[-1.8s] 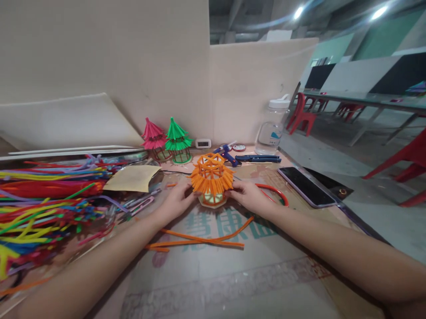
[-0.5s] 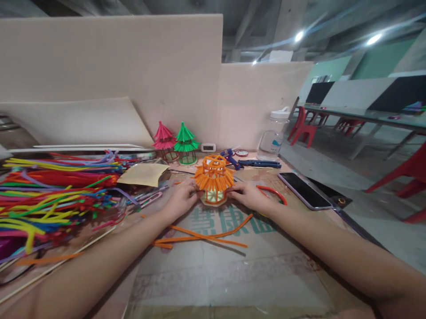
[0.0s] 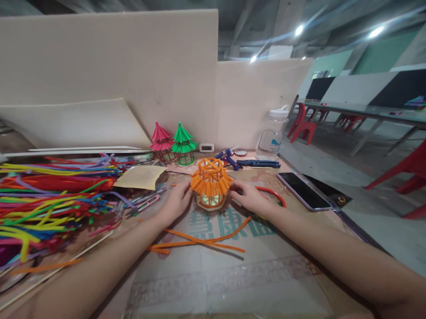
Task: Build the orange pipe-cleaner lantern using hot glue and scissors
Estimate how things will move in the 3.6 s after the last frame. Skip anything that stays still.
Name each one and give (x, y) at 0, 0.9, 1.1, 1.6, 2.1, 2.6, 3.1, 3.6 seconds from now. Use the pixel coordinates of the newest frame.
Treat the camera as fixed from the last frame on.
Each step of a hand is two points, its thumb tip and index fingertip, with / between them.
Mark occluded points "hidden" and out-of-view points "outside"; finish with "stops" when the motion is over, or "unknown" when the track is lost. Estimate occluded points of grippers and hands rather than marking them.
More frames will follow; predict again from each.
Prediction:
orange pipe-cleaner lantern: (211, 183) (211, 192) (212, 192) (215, 188) stops
left hand: (193, 190)/(199, 189) (178, 154)/(182, 154) (202, 156)/(209, 158) (210, 176)/(217, 174) (209, 172)/(216, 170) (206, 174)/(215, 175) (206, 172)/(214, 171) (209, 174)/(215, 157)
right hand: (230, 193)/(226, 195) (223, 203)/(223, 207) (223, 202)/(223, 208) (224, 201)/(222, 207) stops

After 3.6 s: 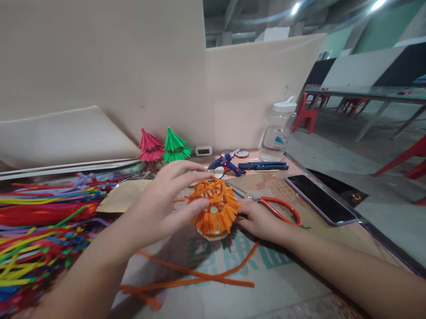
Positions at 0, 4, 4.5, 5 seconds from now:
orange pipe-cleaner lantern: (215, 209) (220, 217) stops
left hand: (206, 202)/(212, 177) (196, 186)/(177, 186) (198, 189)/(191, 188) (205, 189)/(202, 191)

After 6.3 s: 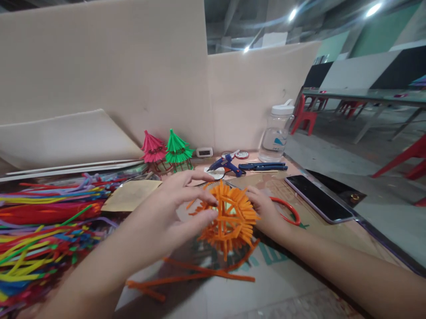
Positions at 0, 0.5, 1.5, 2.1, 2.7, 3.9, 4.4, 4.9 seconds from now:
orange pipe-cleaner lantern: (228, 218) (228, 216) (227, 215) (219, 204) (215, 212) (215, 212) (215, 212) (218, 206)
orange pipe cleaner: hidden hidden hidden outside outside (153, 157) hidden (230, 148)
orange pipe cleaner: (195, 270) (195, 270) (195, 270) (195, 270) (180, 273) (199, 260) stops
left hand: (213, 210)/(215, 209) (218, 214)/(217, 222) (216, 204)/(217, 216) (181, 168)/(170, 189) (174, 195)/(170, 201) (149, 175)/(148, 179) (216, 190)/(211, 203) (207, 199)/(209, 169)

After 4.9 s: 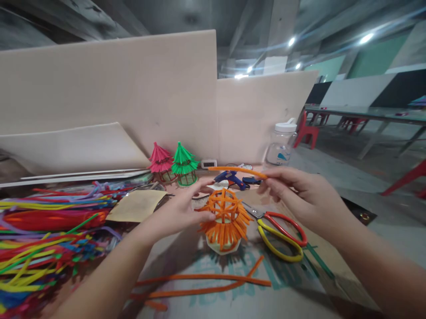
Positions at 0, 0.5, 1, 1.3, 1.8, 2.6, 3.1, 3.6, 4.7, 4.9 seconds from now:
orange pipe-cleaner lantern: (224, 221) (219, 228) (216, 231) stops
orange pipe cleaner: (245, 171) (244, 184) (238, 197) (212, 202) (221, 206) (223, 211) (261, 239) (250, 246) (245, 191) (222, 209)
left hand: (214, 213)/(216, 182) (209, 226)/(208, 183) (204, 200)/(208, 201) (211, 206)/(218, 193) (215, 208)/(216, 209) (215, 210)/(216, 213) (214, 203)/(213, 209) (213, 204)/(213, 205) (207, 201)/(215, 201) (204, 201)/(210, 203)
right hand: (269, 181)/(255, 179) (262, 188)/(247, 188) (252, 198)/(238, 194) (236, 202)/(221, 199) (237, 204)/(219, 197) (235, 216)/(225, 218) (241, 212)/(224, 211) (238, 222)/(229, 227) (253, 189)/(250, 182) (238, 207)/(232, 200)

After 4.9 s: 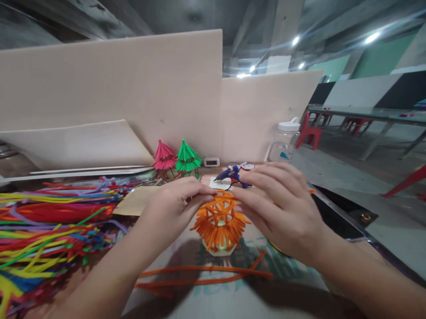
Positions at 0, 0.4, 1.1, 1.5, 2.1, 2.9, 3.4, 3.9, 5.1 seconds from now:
orange pipe cleaner: (230, 198) (222, 192) (226, 200) (227, 208) (227, 212) (236, 216) (235, 211) (232, 210) (226, 204)
left hand: (210, 195)/(215, 197) (208, 185)/(203, 193) (218, 202)/(214, 218) (220, 199)/(207, 222) (223, 202)/(209, 219) (218, 198)/(207, 215) (217, 198)/(208, 214) (217, 198)/(209, 213) (207, 188)/(207, 191)
right hand: (242, 200)/(236, 194) (233, 199)/(225, 198) (242, 209)/(229, 209) (245, 218)/(232, 218) (243, 220)/(233, 222) (255, 218)/(253, 223) (252, 213)/(254, 222) (245, 214)/(248, 220) (240, 207)/(240, 211)

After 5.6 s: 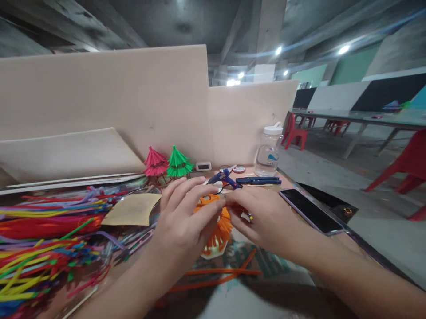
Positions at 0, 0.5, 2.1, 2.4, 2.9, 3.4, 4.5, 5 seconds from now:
orange pipe-cleaner lantern: (216, 230) (216, 230) (216, 230) (216, 230) (216, 230) (216, 230) (210, 227) (197, 218)
orange pipe cleaner: (220, 198) (230, 202) (213, 180) (233, 192) (234, 190) (228, 223) stops
red and yellow scissors: (248, 218) (248, 218) (265, 223) (263, 232) (266, 238) (266, 211) (253, 229) (253, 229)
blue hot glue gun: (223, 177) (223, 177) (223, 177) (223, 177) (223, 177) (223, 177) (223, 179) (230, 171)
left hand: (214, 206)/(226, 202) (225, 220)/(237, 207) (201, 191)/(205, 192) (218, 208)/(226, 209) (217, 210)/(226, 207) (203, 195)/(207, 193) (199, 212)/(205, 216) (184, 205)/(190, 209)
right hand: (229, 208)/(227, 211) (236, 201)/(232, 210) (257, 239)/(249, 222) (258, 249)/(242, 230) (254, 256)/(251, 236) (250, 215)/(254, 210) (228, 184)/(228, 179) (223, 177)/(224, 176)

